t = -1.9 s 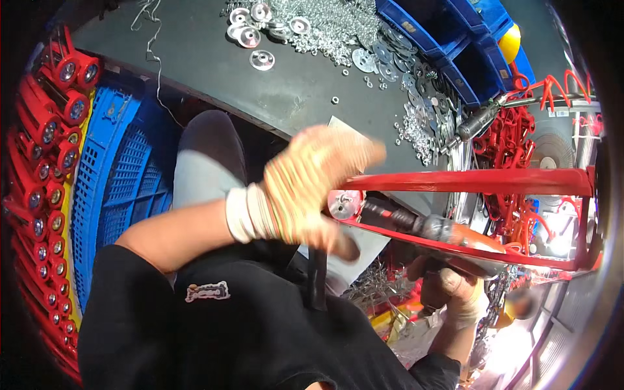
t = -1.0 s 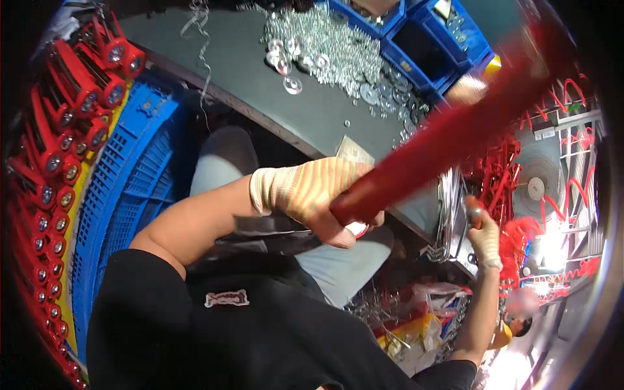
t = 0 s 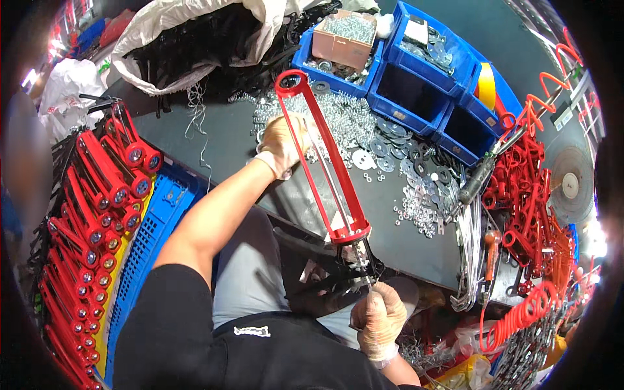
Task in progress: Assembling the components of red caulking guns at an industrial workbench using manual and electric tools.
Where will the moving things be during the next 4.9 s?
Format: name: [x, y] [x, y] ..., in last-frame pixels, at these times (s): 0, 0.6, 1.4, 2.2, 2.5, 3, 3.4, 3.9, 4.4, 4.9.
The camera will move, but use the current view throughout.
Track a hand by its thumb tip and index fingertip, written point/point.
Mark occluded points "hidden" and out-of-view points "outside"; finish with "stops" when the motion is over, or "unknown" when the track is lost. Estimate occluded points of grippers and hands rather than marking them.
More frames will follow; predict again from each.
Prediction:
red caulking gun with black handle: [333, 190] [347, 210] [373, 201] [358, 191] [357, 191] [339, 229] [363, 268] [377, 283] [377, 283] [384, 280]
black straight air screwdriver: [477, 179] [477, 179] [477, 179] [477, 179] [477, 179] [477, 179] [477, 179] [483, 209] [508, 224] [494, 261]
left hand: [297, 113]/[303, 120] [310, 107]/[309, 110] [317, 181]/[320, 173] [315, 182]/[313, 172] [297, 130]/[299, 126] [277, 128]/[247, 54] [367, 303]/[379, 279] [372, 303]/[382, 269] [369, 304]/[384, 267] [379, 297]/[384, 267]
right hand: [371, 296]/[371, 283] [380, 320]/[380, 306] [390, 310]/[386, 305] [385, 302]/[379, 298] [382, 302]/[377, 298] [410, 313]/[398, 311] [472, 194]/[493, 195] [462, 203]/[473, 193] [526, 236]/[490, 188] [516, 287]/[477, 207]

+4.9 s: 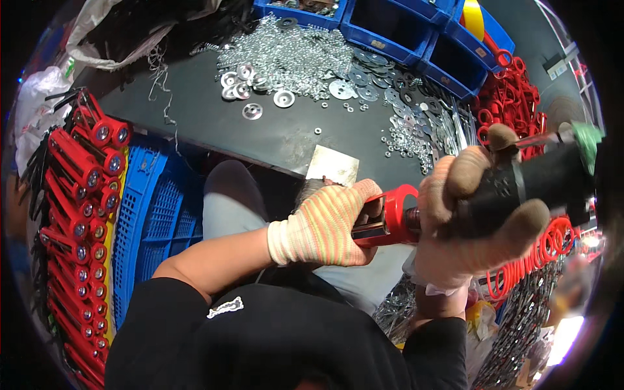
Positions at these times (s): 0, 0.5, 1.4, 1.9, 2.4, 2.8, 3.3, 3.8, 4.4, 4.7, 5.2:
red caulking gun with black handle: [375, 219] [326, 276] [52, 292] stops
black straight air screwdriver: [512, 190] [518, 153] [475, 114] stops
bunch of red caulking guns: hidden hidden [60, 177] [67, 178] [65, 167] [48, 201] hidden outside hidden hidden hidden
left hand: [372, 240]/[375, 204] [351, 299]/[380, 255] [49, 223]/[39, 206] [69, 161]/[63, 165] [62, 168]/[61, 172] [44, 192]/[44, 200] unknown
right hand: [550, 224]/[482, 120] [530, 144]/[515, 129] [340, 170]/[331, 149] [338, 179]/[329, 164] [330, 183]/[325, 165] [309, 190]/[302, 168] [318, 179]/[316, 162] [326, 151]/[329, 152] [327, 230]/[334, 217] [416, 276]/[419, 270] [417, 275]/[423, 272]

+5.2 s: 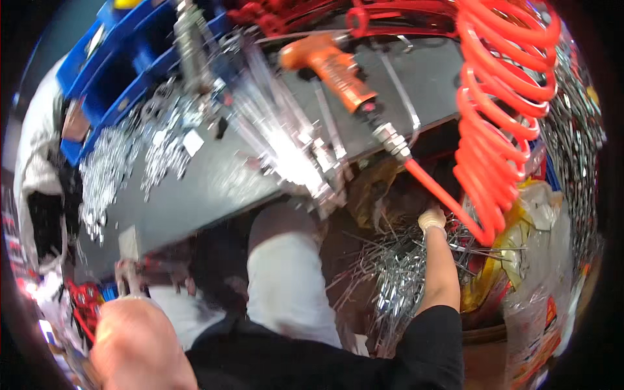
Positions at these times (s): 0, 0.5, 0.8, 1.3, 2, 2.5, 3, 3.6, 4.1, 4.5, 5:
red caulking gun frame: hidden [465, 199] [478, 231] [435, 156] [490, 260] outside hidden hidden hidden hidden hidden
white woven sack of black handles: [44, 185] [44, 185] [44, 185] [44, 185] [44, 185] [44, 185] [45, 180] [41, 180] [43, 174] [34, 177] [44, 177]
left hand: [181, 350]/[177, 349] [245, 214]/[278, 179] [250, 203]/[277, 180] [237, 207]/[253, 188] [262, 211]/[285, 179] [153, 248]/[139, 218] [47, 231]/[29, 234] [22, 216]/[26, 213] [45, 235]/[34, 231] [29, 226]/[30, 217] [32, 210]/[26, 208]
right hand: [426, 217]/[432, 209] [458, 213]/[457, 215] [491, 230]/[486, 231] [425, 165]/[426, 162] [448, 315]/[449, 307] [355, 10]/outside [68, 58]/[59, 48] [37, 183]/[42, 167] [57, 127]/[48, 128] [31, 140]/[27, 133] [50, 112]/[49, 112]

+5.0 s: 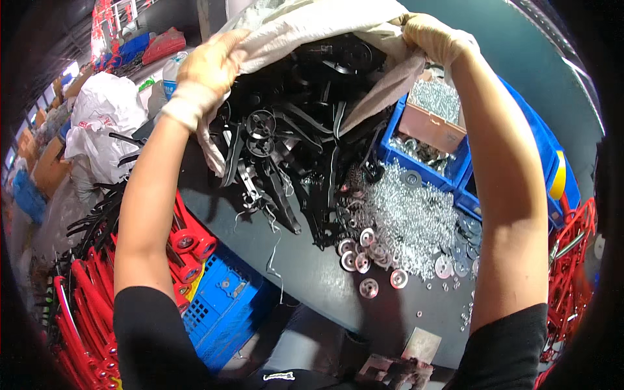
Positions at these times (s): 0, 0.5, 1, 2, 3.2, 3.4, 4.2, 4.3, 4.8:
white woven sack of black handles: [307, 54] [330, 135] stops
black caulking gun handle: [327, 200] [329, 206] [408, 231] [438, 291] [305, 253] [216, 254] [415, 312] [419, 304] [433, 311]
small notched metal plate: hidden hidden hidden hidden hidden [474, 314] [474, 314] [470, 299] [458, 356]
left hand: [239, 45]/[233, 26] [305, 224]/[345, 219] [438, 240]/[436, 200] [451, 318]/[448, 300] [333, 270]/[325, 248] [229, 257]/[222, 245] [422, 343]/[420, 326] [426, 336]/[425, 321] [443, 339]/[443, 322]
right hand: [410, 38]/[402, 34] [524, 207]/[516, 188] [471, 271]/[474, 261] [496, 309]/[497, 309] [451, 304]/[457, 291] [419, 294]/[416, 283] [438, 337]/[439, 325] [469, 298]/[477, 291] [463, 360]/[458, 314]

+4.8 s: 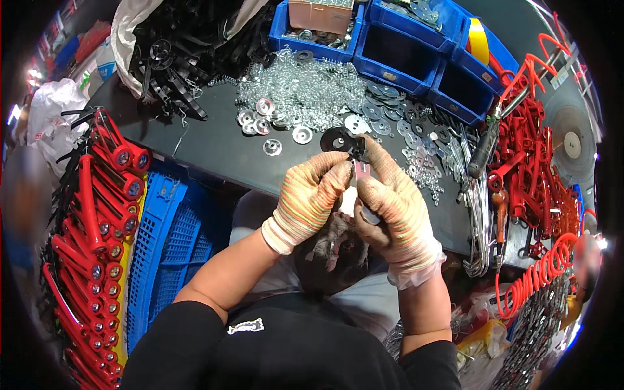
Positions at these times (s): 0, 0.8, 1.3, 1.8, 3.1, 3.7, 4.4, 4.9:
black caulking gun handle: [341, 156] [360, 148] [357, 147] [353, 158] [312, 280] [342, 264] [336, 273] [336, 273]
small notched metal plate: [362, 174] [387, 156] [391, 165] hidden hidden hidden hidden hidden
steel plunger rod: hidden [485, 221] [430, 204] [395, 211] [340, 313] hidden hidden hidden
black ring washer: hidden hidden hidden hidden hidden hidden [434, 129] [398, 225]
left hand: [347, 169]/[352, 161] [381, 185]/[378, 150] [386, 198]/[386, 158] [346, 202]/[353, 151] [335, 286]/[318, 305] [334, 178]/[342, 174] [360, 119]/[366, 111] [350, 255]/[367, 245]
right hand: [368, 176]/[360, 144] [490, 212]/[497, 210] [466, 254]/[463, 231] [412, 251]/[412, 236] [335, 304]/[332, 288] [320, 342]/[313, 329] [438, 128]/[437, 128] [409, 225]/[408, 210]

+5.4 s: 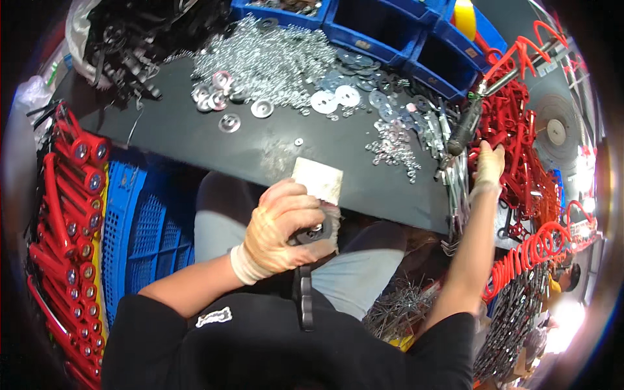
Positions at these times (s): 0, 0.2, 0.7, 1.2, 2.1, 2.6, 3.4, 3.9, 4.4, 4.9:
orange pistol-grip air driver: [479, 186] [479, 186] [479, 186] [479, 186] [479, 186] [479, 186] [485, 161] [447, 201] [427, 216] [443, 241]
black caulking gun handle: [305, 268] [310, 265] [308, 271] [303, 283] [300, 280] [295, 283] [289, 270] stops
red caulking gun frame: [499, 141] [507, 130] [445, 219] [432, 244] [428, 210] [425, 201] [420, 208] stops
flat silver disc with holes: [324, 101] [324, 101] [324, 101] [324, 101] [320, 99] [310, 227] stops
small silver bolt: hidden hidden hidden hidden hidden hidden hidden [308, 100] [318, 141] hidden
left hand: [323, 251]/[317, 218] [326, 243]/[315, 210] [325, 254]/[309, 222] [336, 249]/[331, 208] [327, 252]/[324, 205] [324, 247]/[322, 200] [298, 116]/[305, 103] [306, 106]/[307, 102] [293, 126]/[310, 131] [303, 211]/[296, 159]
right hand: [483, 139]/[489, 140] [505, 132]/[503, 136] [363, 279]/[374, 267] [336, 169]/[338, 160] [317, 111]/[338, 104] [325, 214]/[335, 219] [487, 179]/[486, 182] [421, 226]/[403, 206] [394, 236]/[374, 211] [421, 272]/[423, 233]

